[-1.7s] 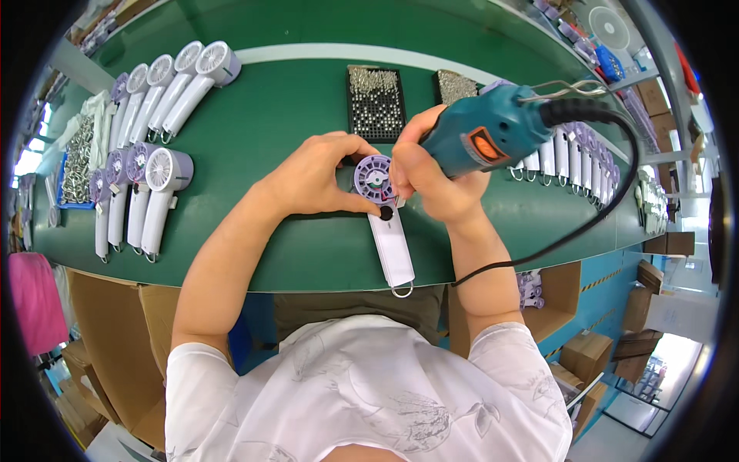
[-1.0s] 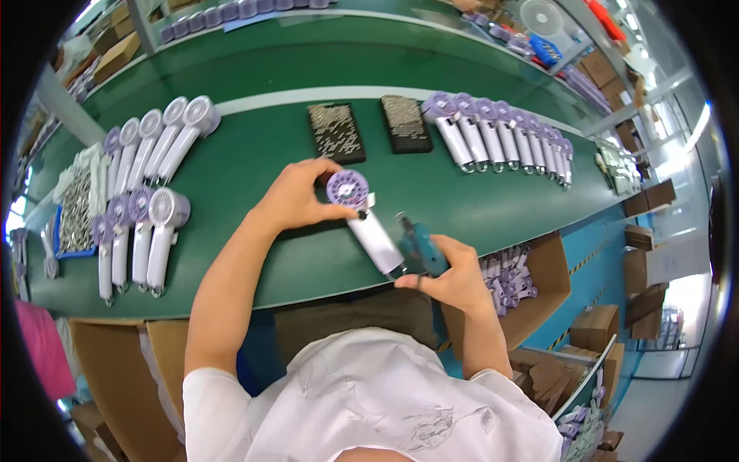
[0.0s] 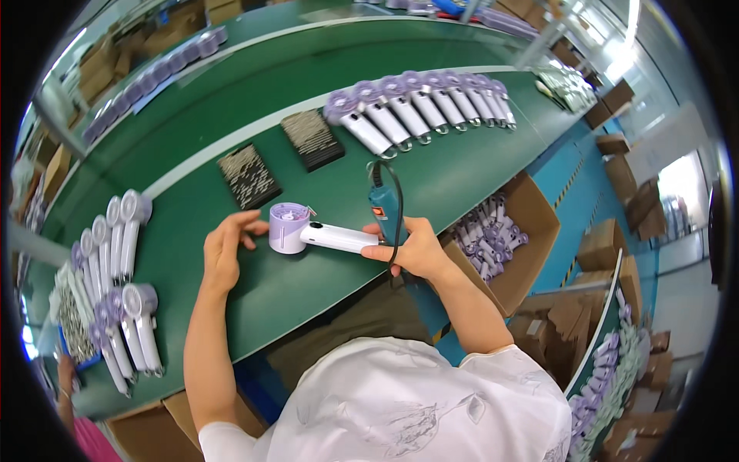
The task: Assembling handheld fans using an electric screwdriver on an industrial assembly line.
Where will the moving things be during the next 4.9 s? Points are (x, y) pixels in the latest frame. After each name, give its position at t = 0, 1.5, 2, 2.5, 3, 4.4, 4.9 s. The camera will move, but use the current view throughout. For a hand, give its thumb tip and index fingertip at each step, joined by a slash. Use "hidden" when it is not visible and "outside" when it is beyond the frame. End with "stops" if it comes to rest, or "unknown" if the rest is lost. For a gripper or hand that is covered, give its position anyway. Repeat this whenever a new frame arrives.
teal electric screwdriver: (387, 215) (527, 126) (518, 110) (505, 105) (498, 104) (473, 150) (280, 170)
white and purple handheld fan: (320, 233) (517, 110) (505, 94) (506, 90) (507, 91) hidden hidden
white and purple handheld fan: (144, 323) (144, 323) (144, 323) (144, 323) (144, 323) (150, 314) (163, 242)
left hand: (234, 220)/(256, 215) (257, 245)/(249, 240) (260, 249)/(248, 243) (263, 249)/(251, 241) (267, 249)/(254, 239) (164, 331)/(145, 331) (164, 253)/(176, 251)
right hand: (367, 251)/(371, 220) (512, 124)/(520, 125) (505, 109)/(513, 111) (495, 116)/(502, 115) (489, 122)/(496, 119) (502, 146)/(444, 120) (250, 195)/(247, 183)

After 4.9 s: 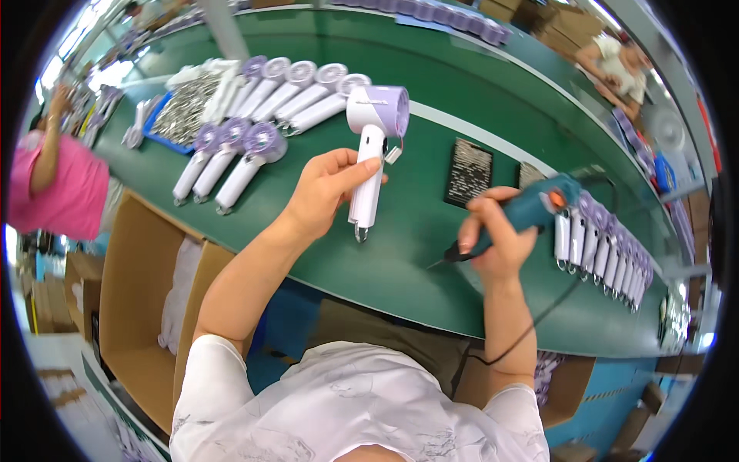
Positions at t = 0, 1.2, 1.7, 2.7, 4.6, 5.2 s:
teal electric screwdriver: (522, 213) (477, 206) (587, 199) (561, 198) (518, 231) (507, 231)
white and purple handheld fan: (372, 150) (417, 153) (429, 180) (431, 183) hidden (428, 184)
left hand: (371, 161)/(375, 169) (431, 187)/(431, 182) (438, 206)/(432, 211) (437, 207)/(428, 211) unknown
right hand: (484, 202)/(489, 192) (440, 214)/(453, 202) (595, 173)/(570, 173) (556, 171)/(544, 167) (521, 237)/(507, 206) (496, 231)/(486, 216)

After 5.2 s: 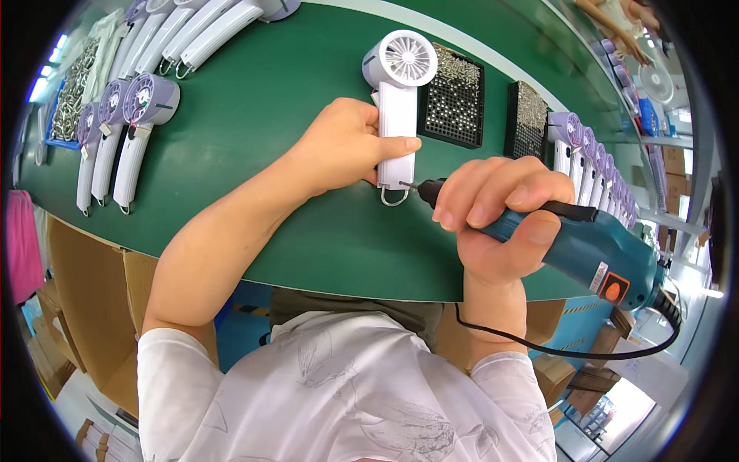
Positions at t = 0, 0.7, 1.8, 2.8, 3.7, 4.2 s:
teal electric screwdriver: (560, 237) (608, 234) (462, 106) (640, 153) (591, 135) (586, 124)
white and purple handheld fan: (398, 111) (383, 101) (398, 200) (413, 213) stops
left hand: (416, 141)/(399, 144) (384, 153)/(360, 140) (356, 170)/(376, 130) (405, 197)/(437, 141) stops
right hand: (544, 239)/(518, 193) (610, 207)/(600, 173) (430, 132)/(437, 140) (642, 126)/(603, 99) (585, 103)/(559, 89) (560, 81)/(546, 80)

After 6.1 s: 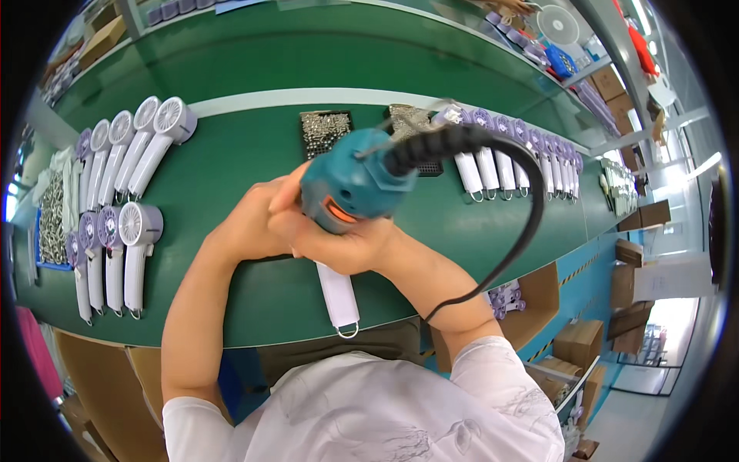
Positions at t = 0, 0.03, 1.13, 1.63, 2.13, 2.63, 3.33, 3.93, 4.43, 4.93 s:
teal electric screwdriver: (352, 185) (368, 186) (514, 130) (510, 129) (515, 127) (520, 135) (520, 131) (470, 195) (449, 193) (417, 153)
white and purple handheld fan: (335, 277) (336, 281) (332, 261) (332, 262) (332, 261) (331, 261) (334, 261) (347, 260) stops
left hand: (313, 243)/(318, 197) (314, 246)/(320, 199) (317, 252)/(325, 201) (317, 251)/(325, 201) (318, 251)/(326, 201) (314, 252)/(323, 199) (318, 250)/(326, 199) (327, 248)/(338, 199) (329, 247)/(336, 198) (333, 249)/(332, 198)
right hand: (279, 224)/(286, 212) (297, 218)/(302, 204) (500, 104)/(482, 123) (488, 109)/(477, 116) (502, 99)/(490, 109) (521, 108)/(503, 114) (506, 101)/(492, 109) (519, 173)/(463, 149) (470, 179)/(420, 150) (340, 156)/(345, 148)

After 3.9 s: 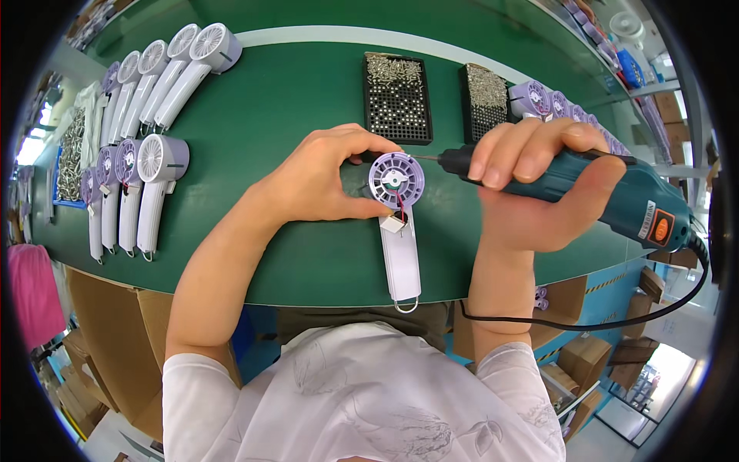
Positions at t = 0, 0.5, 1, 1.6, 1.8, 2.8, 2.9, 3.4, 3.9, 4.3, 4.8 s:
teal electric screwdriver: (572, 187) (552, 179) (521, 120) (494, 87) (600, 134) (539, 95) (536, 87) (528, 78) (594, 144) (588, 178) (573, 173)
right hand: (623, 179)/(580, 131) (577, 169)/(528, 117) (425, 100)/(432, 93) (403, 89)/(416, 82) (587, 92)/(552, 74) (512, 57)/(493, 67) (498, 53)/(483, 63) (488, 46)/(479, 54) (584, 103)/(557, 89) (552, 148)/(532, 130) (514, 147)/(508, 135)

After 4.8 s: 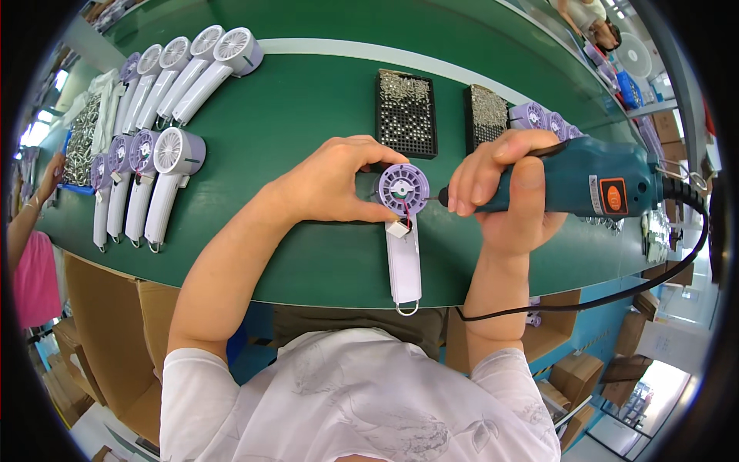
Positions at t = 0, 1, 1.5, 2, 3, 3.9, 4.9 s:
teal electric screwdriver: (560, 181) (517, 165) (533, 232) (421, 248) (613, 265) (641, 288) (401, 220)
white and purple handheld fan: (403, 231) (410, 228) (400, 220) (409, 204) (615, 256) (622, 257) (622, 257)
white and purple handheld fan: (170, 181) (170, 181) (170, 181) (170, 181) (170, 181) (164, 187) (278, 138)
left hand: (388, 215)/(404, 165) (399, 213)/(408, 166) (386, 208)/(397, 158) (397, 215)/(392, 168) (371, 182)/(376, 166) (180, 191)/(160, 186) (324, 174)/(310, 138)
right hand: (508, 159)/(504, 149) (472, 169)/(470, 159) (467, 251)/(489, 223) (426, 271)/(447, 246) (607, 273)/(609, 275) (634, 271)/(638, 264) (326, 255)/(354, 199)

